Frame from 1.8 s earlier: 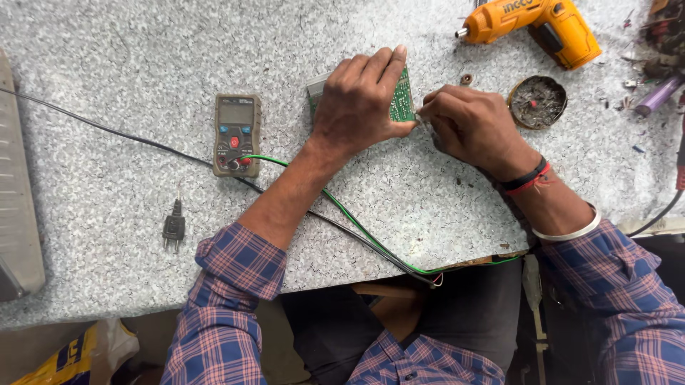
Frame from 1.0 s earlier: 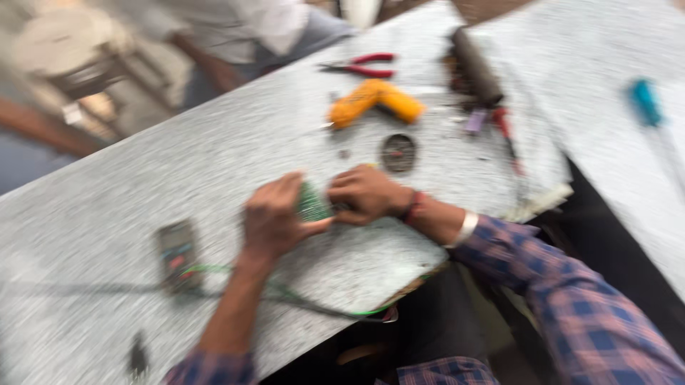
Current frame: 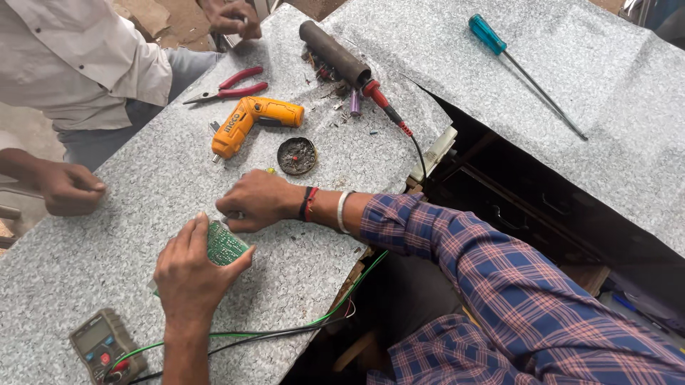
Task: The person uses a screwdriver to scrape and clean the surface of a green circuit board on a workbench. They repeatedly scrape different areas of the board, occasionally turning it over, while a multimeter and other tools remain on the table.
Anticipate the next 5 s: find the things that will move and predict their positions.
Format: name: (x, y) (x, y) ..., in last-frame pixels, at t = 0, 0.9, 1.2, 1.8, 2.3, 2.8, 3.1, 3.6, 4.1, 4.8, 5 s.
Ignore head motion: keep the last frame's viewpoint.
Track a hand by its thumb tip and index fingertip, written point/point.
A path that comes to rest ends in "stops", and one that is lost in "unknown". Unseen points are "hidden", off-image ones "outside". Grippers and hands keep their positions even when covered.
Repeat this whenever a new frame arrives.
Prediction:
small yellow-handled screwdriver: (268, 173) hidden hidden hidden hidden (258, 184) (260, 185) (259, 185) (258, 184) (259, 185) (259, 193)
right hand: (227, 225)/(233, 212) (216, 238)/(232, 223) (225, 235)/(236, 222) (224, 230)/(237, 219) (224, 241)/(239, 225) (232, 253)/(240, 235) (232, 248)/(237, 235) (233, 247)/(240, 234) (241, 244)/(238, 234) (240, 243)/(245, 230) (239, 242)/(244, 230)

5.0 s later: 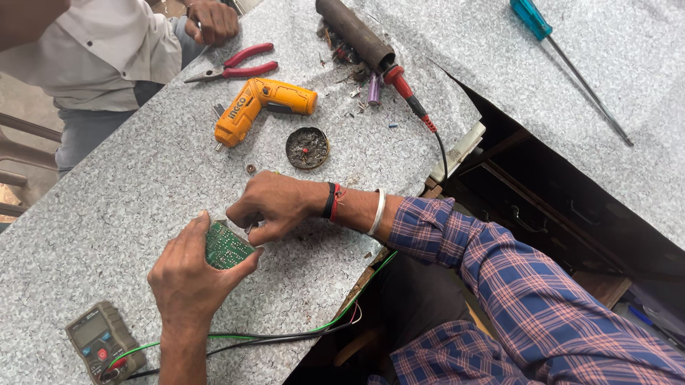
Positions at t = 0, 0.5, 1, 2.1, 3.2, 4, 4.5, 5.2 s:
green circuit board: (224, 247) (242, 235) (245, 235) (244, 237) (239, 233) (237, 230) (239, 230) (234, 233)
small yellow-handled screwdriver: (273, 184) (270, 207) (268, 230) (270, 232) stops
left hand: (257, 256)/(206, 216) (273, 247)/(213, 211) (275, 236)/(206, 205) (272, 236)/(205, 207) (266, 233)/(201, 203) (267, 238)/(203, 203) (268, 236)/(201, 203) (259, 240)/(195, 205)
right hand: (251, 238)/(257, 225) (249, 214)/(242, 208) (259, 221)/(251, 215) (268, 229)/(256, 223) (272, 226)/(256, 230) (275, 232)/(260, 234) (275, 229)/(255, 231) (271, 230)/(255, 231)

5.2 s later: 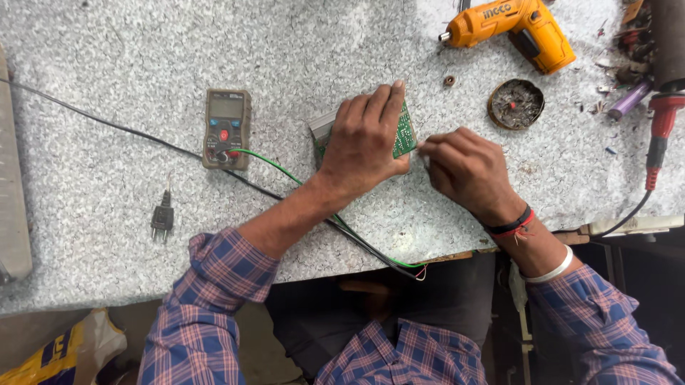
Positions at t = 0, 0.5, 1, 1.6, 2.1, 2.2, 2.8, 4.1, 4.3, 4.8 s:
left hand: (405, 158)/(398, 82) (414, 153)/(392, 81) (418, 152)/(377, 81) stops
right hand: (429, 159)/(421, 149) (430, 162)/(422, 149) (433, 156)/(423, 139) (434, 153)/(424, 135) (435, 151)/(425, 135) (438, 146)/(427, 131) (439, 146)/(429, 130) (437, 157)/(426, 140) stops

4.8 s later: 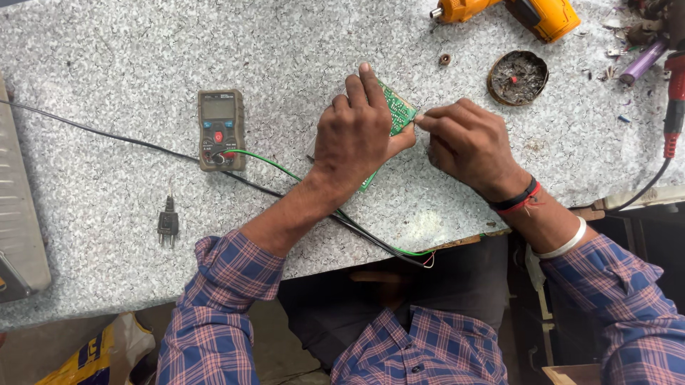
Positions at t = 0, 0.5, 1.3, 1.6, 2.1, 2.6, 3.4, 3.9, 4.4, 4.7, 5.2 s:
green circuit board: (395, 115) (394, 113) (390, 112) (395, 115) (371, 105) (373, 110) (374, 111) (376, 110) (377, 115) stops
small yellow-handled screwdriver: (427, 142) (428, 137) (421, 140) (459, 113) (432, 107) (430, 122) (434, 122) (440, 118) (479, 102) (469, 98) (444, 110)
left hand: (415, 134)/(361, 66) (415, 132)/(359, 65) (413, 130)/(356, 65) (415, 137)/(360, 68) (403, 114)/(340, 53) (404, 135)/(343, 59) (408, 142)/(343, 63) (406, 138)/(347, 63) stops
right hand: (432, 138)/(420, 123) (437, 136)/(423, 116) (430, 138)/(419, 124) (436, 106)/(441, 95) (395, 86)/(395, 70) (390, 117)/(384, 99) (398, 103)/(389, 103) (418, 84)/(396, 93) (566, 15)/(465, 76) (478, 67)/(464, 83) (414, 82)/(406, 95)

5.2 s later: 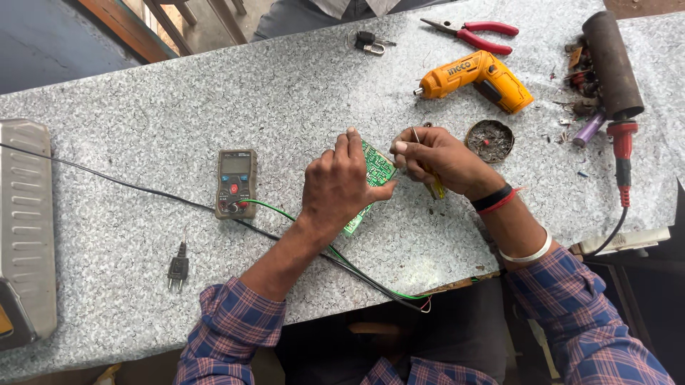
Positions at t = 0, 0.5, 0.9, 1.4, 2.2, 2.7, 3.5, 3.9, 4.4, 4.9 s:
green circuit board: (374, 171) (375, 173) (377, 173) (351, 175) (327, 174) stops
left hand: (394, 188)/(349, 133) (394, 190)/(354, 133) (384, 188)/(371, 125) (393, 183)/(389, 124) (391, 170)/(409, 141) (389, 172)/(417, 145) (389, 177)/(417, 145) stops
right hand: (401, 145)/(395, 155) (396, 162)/(388, 152) (392, 163)/(387, 155) (390, 164)/(390, 165) (397, 160)/(401, 161) (404, 171)/(405, 168) stops

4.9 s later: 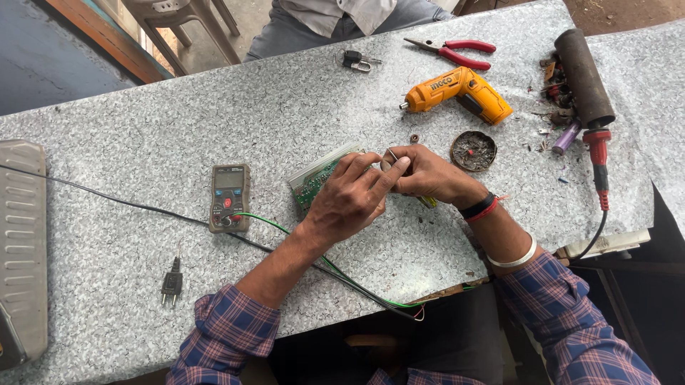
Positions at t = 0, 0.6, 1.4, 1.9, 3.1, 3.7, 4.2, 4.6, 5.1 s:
green circuit board: (317, 182) (318, 186) (363, 184) (363, 194) (355, 206) (370, 224) (366, 216) stops
small yellow-handled screwdriver: (412, 181) (416, 181) (419, 180) (416, 177) (419, 173) (414, 173) (408, 182) (413, 167) (407, 162)
left hand: (379, 191)/(404, 158) (381, 190)/(406, 158) (377, 205)/(366, 139) (388, 198)/(345, 148) (365, 146)/(369, 146) (374, 176)/(368, 185) (374, 170)/(371, 180) (374, 166)/(378, 170) (363, 166)/(364, 166)
right hand: (390, 185)/(393, 180) (388, 184)/(392, 178) (379, 177)/(372, 163) (377, 174)/(373, 170) (388, 163)/(381, 155) (384, 164)/(375, 149) (383, 163)/(365, 161) (395, 145)/(377, 135) (385, 165)/(372, 153)

